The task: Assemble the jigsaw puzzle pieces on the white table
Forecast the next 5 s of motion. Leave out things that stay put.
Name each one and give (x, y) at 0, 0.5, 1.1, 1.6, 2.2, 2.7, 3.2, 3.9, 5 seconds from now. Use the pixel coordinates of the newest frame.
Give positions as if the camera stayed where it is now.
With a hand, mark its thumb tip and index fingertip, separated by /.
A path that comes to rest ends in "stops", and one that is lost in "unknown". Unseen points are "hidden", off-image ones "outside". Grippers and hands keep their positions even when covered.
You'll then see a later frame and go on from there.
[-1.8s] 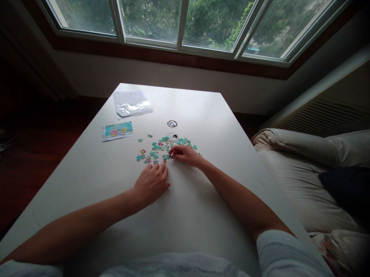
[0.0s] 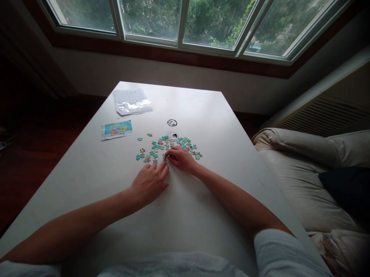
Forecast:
small teal puzzle piece: hidden hidden hidden (168, 149) (168, 149) (168, 151) (167, 154) (166, 155) (166, 159)
left hand: (167, 183)/(167, 168) (167, 182)/(167, 167) (168, 184)/(167, 170) (168, 184)/(167, 170) (169, 185)/(167, 172) (169, 185)/(164, 177) (170, 187)/(162, 182) (168, 187)/(163, 178) (169, 189)/(166, 178)
right hand: (169, 158)/(166, 158) (169, 158)/(165, 158) (171, 154)/(168, 155) (174, 150)/(169, 147) (171, 152)/(166, 145) (169, 153)/(166, 151) (169, 158)/(166, 155) (170, 156)/(166, 156) (169, 160)/(166, 160)

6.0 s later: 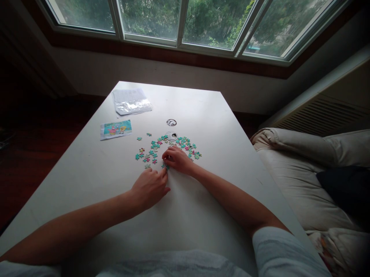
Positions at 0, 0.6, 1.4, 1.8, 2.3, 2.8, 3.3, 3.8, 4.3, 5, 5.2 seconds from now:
left hand: (169, 189)/(165, 180) (169, 188)/(165, 179) (164, 176)/(168, 166) (164, 173)/(167, 167) (165, 172)/(167, 165) (165, 172)/(167, 166) (165, 171)/(167, 165) (163, 169)/(164, 165) (163, 168)/(164, 163) (161, 164)/(163, 158) (160, 163)/(163, 158)
right hand: (166, 160)/(164, 160) (165, 160)/(165, 160) (180, 146)/(178, 145) (174, 150)/(172, 150) (174, 149)/(172, 148) (172, 150)/(171, 149) (176, 148)/(170, 146) (173, 149)/(171, 147) (175, 150)/(173, 147) (171, 156)/(168, 154) (170, 164)/(166, 162)

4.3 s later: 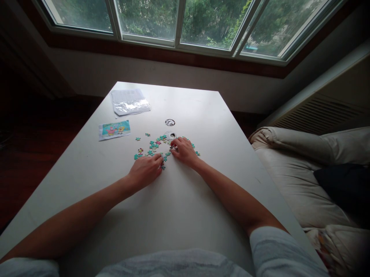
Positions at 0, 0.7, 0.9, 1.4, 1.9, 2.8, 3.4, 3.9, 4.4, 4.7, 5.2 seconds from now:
joined strip of puzzle pieces: (164, 164) (162, 162) (162, 163) (162, 165) (162, 164) (162, 163) (164, 167) (167, 171) (167, 172) (169, 175) (172, 179)
teal puzzle edge piece: (168, 154) (166, 155) (163, 158) (162, 159) (165, 156) (168, 153) stops
left hand: (161, 167)/(162, 163) (158, 163)/(161, 158) (158, 163)/(161, 158) (158, 163)/(161, 158) (158, 162)/(161, 158) (160, 164)/(160, 158) (162, 169)/(162, 164) (165, 174)/(164, 169) (166, 176)/(165, 170) (168, 176)/(167, 171) (167, 168)/(168, 165)
right hand: (173, 150)/(171, 147) (168, 156)/(165, 154) (168, 163)/(164, 162) (165, 165)/(163, 165) (166, 169)/(167, 169) (174, 143)/(177, 146) (191, 133)/(193, 136) (191, 136)/(191, 138) (191, 137)/(190, 138) (190, 137)/(189, 139) (187, 137)/(187, 134)

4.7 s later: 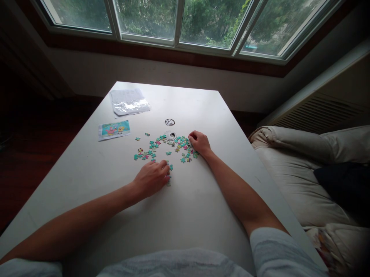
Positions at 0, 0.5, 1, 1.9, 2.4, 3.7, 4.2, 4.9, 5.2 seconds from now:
small turquoise puzzle piece: hidden hidden hidden hidden (142, 136) (141, 136) (140, 136) (164, 144) (167, 145)
left hand: (168, 176)/(168, 171) (167, 168)/(168, 166) (159, 155)/(156, 141) (146, 134)/(150, 130) (141, 138)/(144, 136) (140, 137)/(142, 135) (142, 138)/(141, 137) (164, 144)/(163, 145) (166, 148)/(165, 149)
right hand: (191, 137)/(189, 138) (187, 137)/(187, 134) (177, 152)/(180, 137) (181, 136)/(178, 131) (184, 136)/(181, 133) (182, 139)/(180, 136) (182, 139)/(180, 136) (167, 149)/(166, 148) (169, 145)/(170, 146)

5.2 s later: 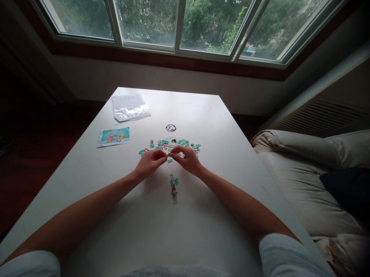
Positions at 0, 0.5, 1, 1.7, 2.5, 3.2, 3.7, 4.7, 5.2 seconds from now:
joined strip of puzzle pieces: (174, 189) (172, 178) (171, 173) (171, 173) (172, 172) (171, 171) (171, 171) (170, 170) (171, 174)
small turquoise puzzle piece: (169, 155) (173, 156) (171, 162) (171, 162) (172, 163) hidden hidden hidden hidden
left hand: (168, 158)/(167, 158) (175, 198)/(175, 190) (172, 190)/(170, 184) (172, 189)/(171, 184) (173, 185)/(173, 179) (172, 184)/(171, 179) (173, 184)/(173, 177) (172, 181)/(171, 175) (175, 196)/(175, 180)
right hand: (171, 154)/(171, 155) (173, 154)/(174, 155) (172, 161)/(174, 163) (172, 162)/(173, 162) (174, 163)/(174, 164) (192, 142)/(191, 143) (197, 139)/(195, 140) (196, 160)/(196, 159) (192, 158)/(190, 156)

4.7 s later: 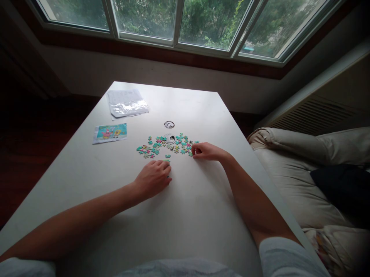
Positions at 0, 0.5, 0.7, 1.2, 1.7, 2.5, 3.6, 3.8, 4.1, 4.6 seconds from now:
joined strip of puzzle pieces: (168, 167) (169, 171) (169, 173) (172, 173) (181, 171) (177, 170) stops
small green puzzle piece: (191, 153) (188, 153) (185, 152) (185, 153) (185, 155) (179, 156) (172, 161) (172, 162) stops
left hand: (171, 178)/(170, 172) (174, 193)/(174, 177) (174, 199)/(175, 181) (175, 199)/(177, 183) (180, 195)/(184, 182) (177, 193)/(181, 181) (176, 191)/(178, 183) stops
right hand: (195, 157)/(195, 156) (191, 155)/(188, 152) (189, 154)/(185, 154) (188, 156)/(185, 153) (188, 158)/(185, 155) (180, 159)/(180, 156) (173, 161)/(172, 161) stops

